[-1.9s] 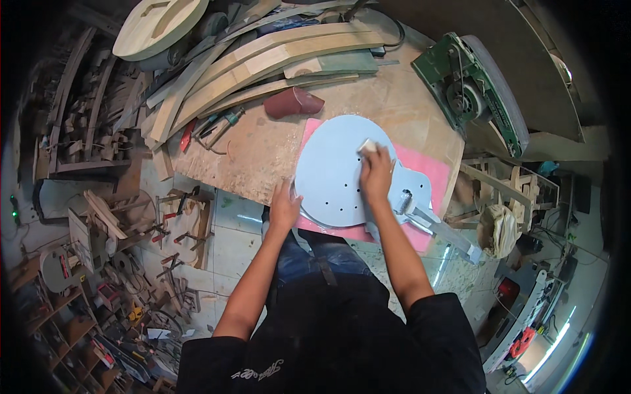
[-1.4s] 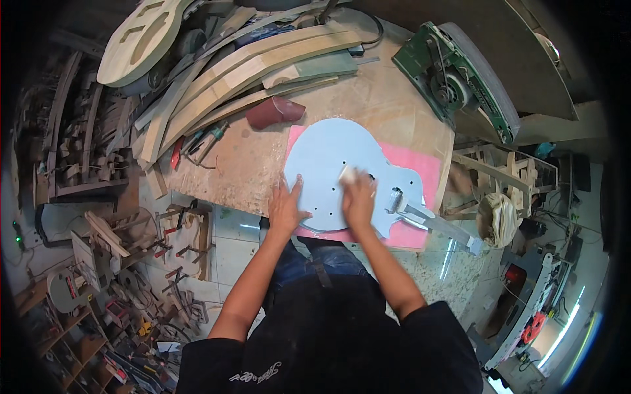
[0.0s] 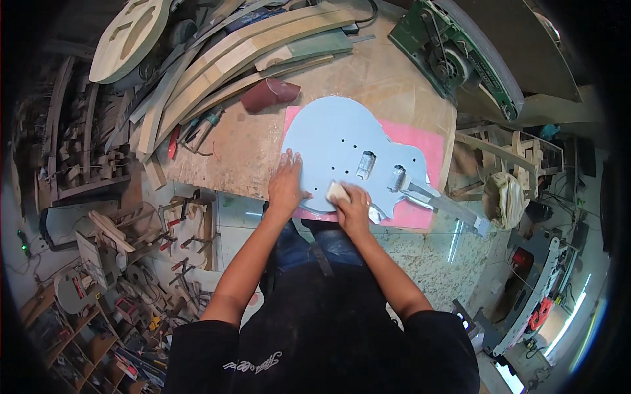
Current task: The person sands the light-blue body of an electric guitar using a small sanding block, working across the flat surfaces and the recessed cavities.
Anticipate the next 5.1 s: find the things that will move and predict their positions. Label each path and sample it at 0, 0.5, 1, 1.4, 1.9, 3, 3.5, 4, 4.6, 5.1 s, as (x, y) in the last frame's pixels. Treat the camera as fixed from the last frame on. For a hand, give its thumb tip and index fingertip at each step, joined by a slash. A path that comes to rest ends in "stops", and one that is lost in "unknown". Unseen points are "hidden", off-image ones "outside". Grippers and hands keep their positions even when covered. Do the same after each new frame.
small pale sanding block: (336, 192) (333, 184) (366, 186) (379, 186) (379, 207) (391, 226) (389, 223) (389, 223) (382, 218) (392, 209)
left hand: (308, 198)/(296, 155) (308, 201)/(296, 155) (306, 202)/(292, 154) (304, 202)/(294, 155) (301, 200)/(330, 143) unknown
right hand: (336, 207)/(332, 199) (334, 198)/(331, 191) (358, 197)/(357, 190) (355, 199)/(357, 191) (365, 210)/(375, 206) (376, 219)/(386, 217) (374, 217)/(384, 215) (371, 216)/(381, 214) (374, 218)/(384, 217) (377, 209)/(385, 205)

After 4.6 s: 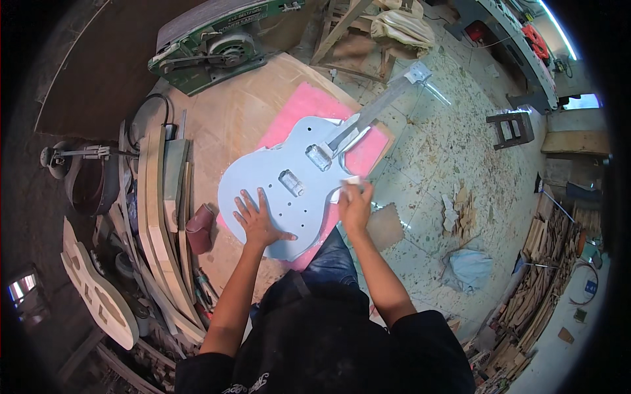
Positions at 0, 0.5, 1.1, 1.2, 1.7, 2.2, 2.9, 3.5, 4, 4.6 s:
small pale sanding block: (352, 182) (349, 169) (349, 169) (348, 180) (350, 167) (351, 169) (345, 157) (340, 169) (328, 192) (336, 185)
right hand: (349, 191)/(352, 180) (342, 183)/(342, 173) (341, 183)/(342, 174) (341, 189)/(341, 180) (343, 181)/(344, 172) (344, 183)/(343, 174) (338, 176)/(338, 165) (333, 186)/(330, 177) (325, 204)/(324, 193) (327, 205)/(325, 196)

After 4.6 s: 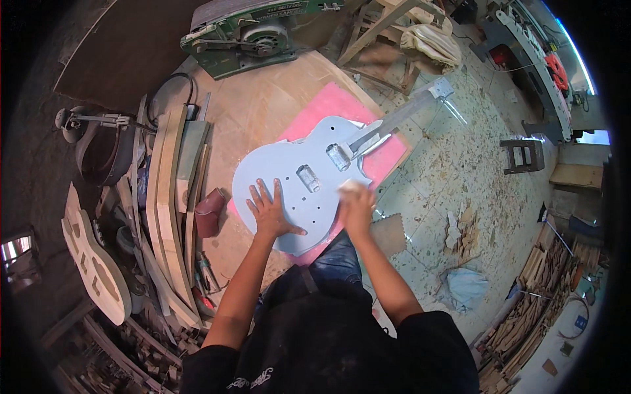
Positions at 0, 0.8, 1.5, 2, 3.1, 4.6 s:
small pale sanding block: (351, 187) (350, 191) (437, 239) (445, 189) (439, 180) (413, 161)
right hand: (340, 205)/(339, 196) (353, 199)/(355, 189) (431, 238)/(436, 236) (439, 191)/(444, 187) (434, 184)/(438, 178) (411, 164)/(412, 159)

